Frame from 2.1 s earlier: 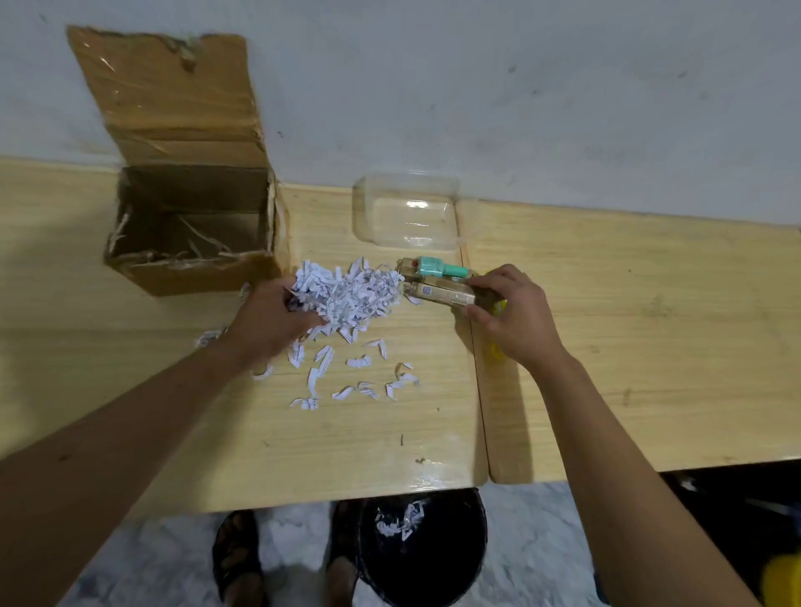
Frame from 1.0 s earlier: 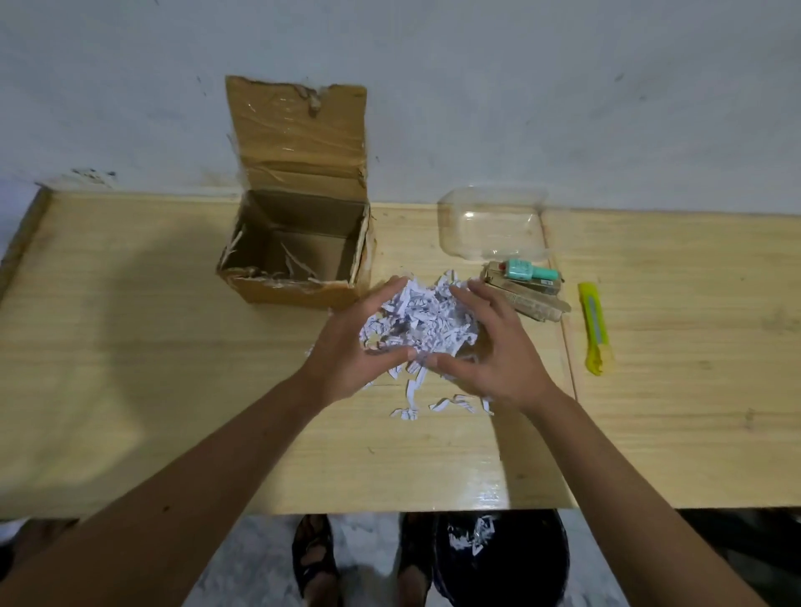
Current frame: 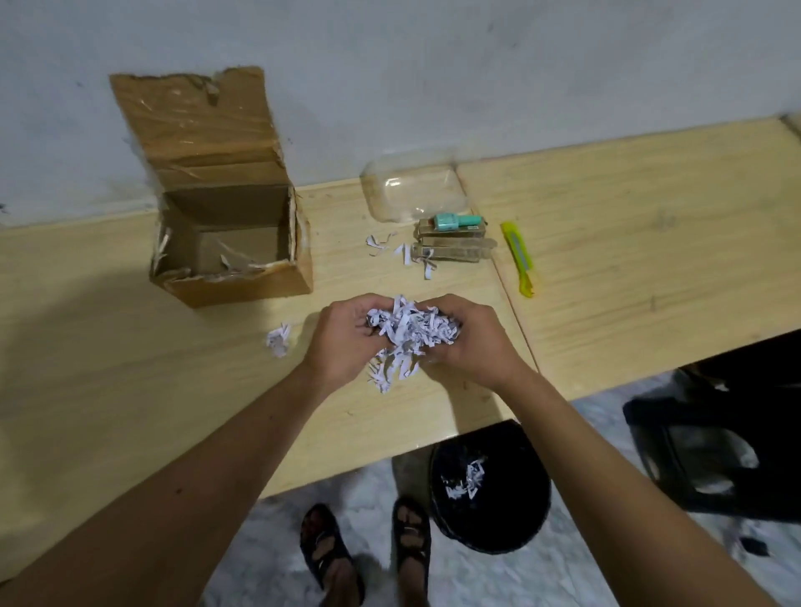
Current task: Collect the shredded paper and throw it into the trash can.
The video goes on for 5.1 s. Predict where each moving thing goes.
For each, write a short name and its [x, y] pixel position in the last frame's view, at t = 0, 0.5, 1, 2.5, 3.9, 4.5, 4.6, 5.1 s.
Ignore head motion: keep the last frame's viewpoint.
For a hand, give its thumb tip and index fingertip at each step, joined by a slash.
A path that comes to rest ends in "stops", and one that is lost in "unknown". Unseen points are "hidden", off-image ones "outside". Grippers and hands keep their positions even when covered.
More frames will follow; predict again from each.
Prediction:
pile of shredded white paper: [412, 329] [511, 373] [540, 455] [472, 472] stops
small bunch of paper scraps: [399, 353] [399, 353] [399, 353] [399, 353] [524, 477] hidden hidden hidden
left hand: [392, 342]/[398, 309] [538, 409]/[545, 371] [592, 499]/[607, 465] [380, 398]/[329, 339] [335, 424]/[244, 368] [335, 423]/[243, 362] stops
right hand: [419, 355]/[417, 312] [557, 415]/[564, 380] [605, 519]/[615, 477] [449, 389]/[466, 330] [527, 489]/[517, 470] [503, 435]/[498, 431] [478, 402]/[477, 394] [395, 312]/[411, 264]

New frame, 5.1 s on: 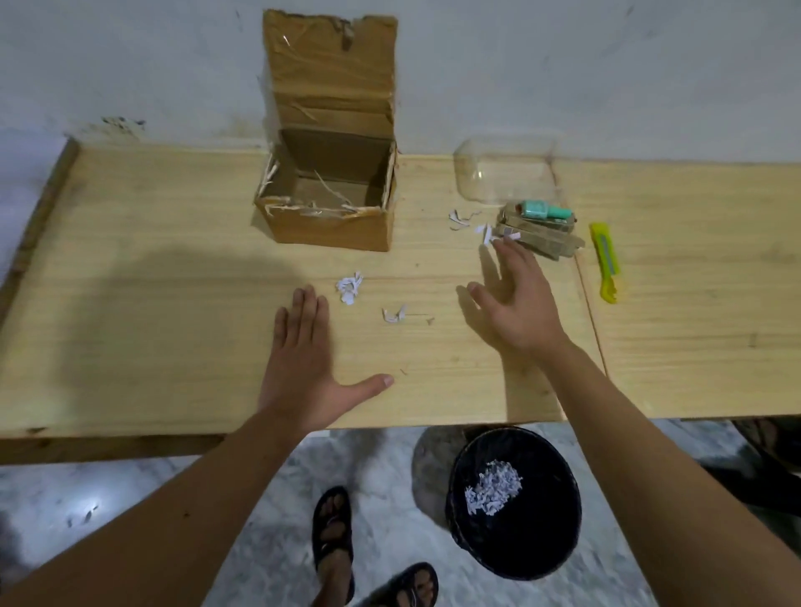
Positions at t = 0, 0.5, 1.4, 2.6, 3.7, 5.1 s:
small bunch of paper scraps: [349, 288] [349, 288] [349, 288] [419, 309] [572, 473] hidden
left hand: [392, 378]/[317, 297] [393, 375]/[318, 296] [395, 373]/[320, 293] [395, 377]/[321, 294] [392, 381]/[336, 304] [379, 367]/[335, 301]
right hand: [470, 284]/[495, 243] [456, 282]/[463, 250] [390, 328]/[385, 292] [439, 333]/[406, 308] [578, 479]/[576, 473] [527, 376]/[534, 349]

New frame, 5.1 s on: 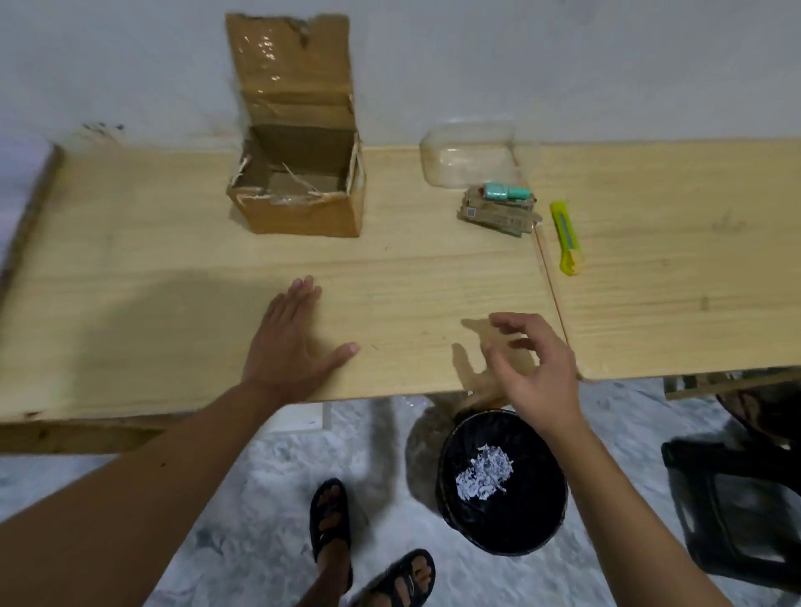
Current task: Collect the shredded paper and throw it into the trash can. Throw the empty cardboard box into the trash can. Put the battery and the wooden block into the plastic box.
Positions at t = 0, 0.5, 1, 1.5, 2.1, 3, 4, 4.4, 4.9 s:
brown cardboard box: [298, 175] [301, 170] [309, 166] [314, 172] [364, 185] [618, 465] [493, 479] stops
left hand: [352, 345]/[311, 287] [242, 173]/[216, 161] [235, 97]/[256, 125] [231, 104]/[263, 114] [301, 140]/[297, 122] [672, 465]/[637, 404] [590, 343]/[574, 302] [431, 247]/[418, 215] [395, 241]/[373, 203]
right hand: [487, 344]/[492, 319] [336, 206]/[371, 159] [325, 120]/[352, 99] [338, 115]/[344, 107] [391, 139]/[397, 125] [796, 532]/[790, 510] [670, 396]/[680, 378] [545, 266]/[563, 242] [489, 227]/[510, 186]

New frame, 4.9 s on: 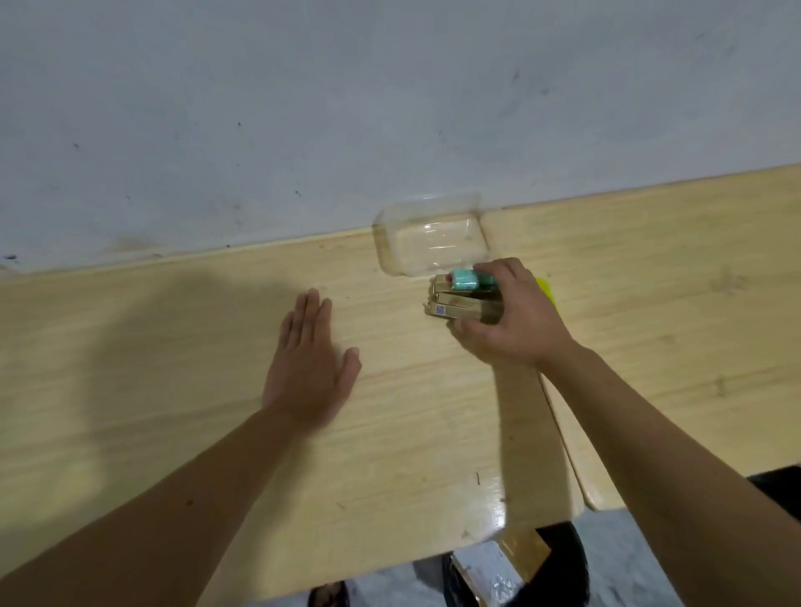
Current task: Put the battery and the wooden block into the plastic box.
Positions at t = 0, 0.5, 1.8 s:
teal battery and wooden block bundle: [467, 295] [459, 304] [427, 238]
right hand: [459, 322]/[478, 268] [452, 334]/[461, 288] [432, 253]/[427, 216]

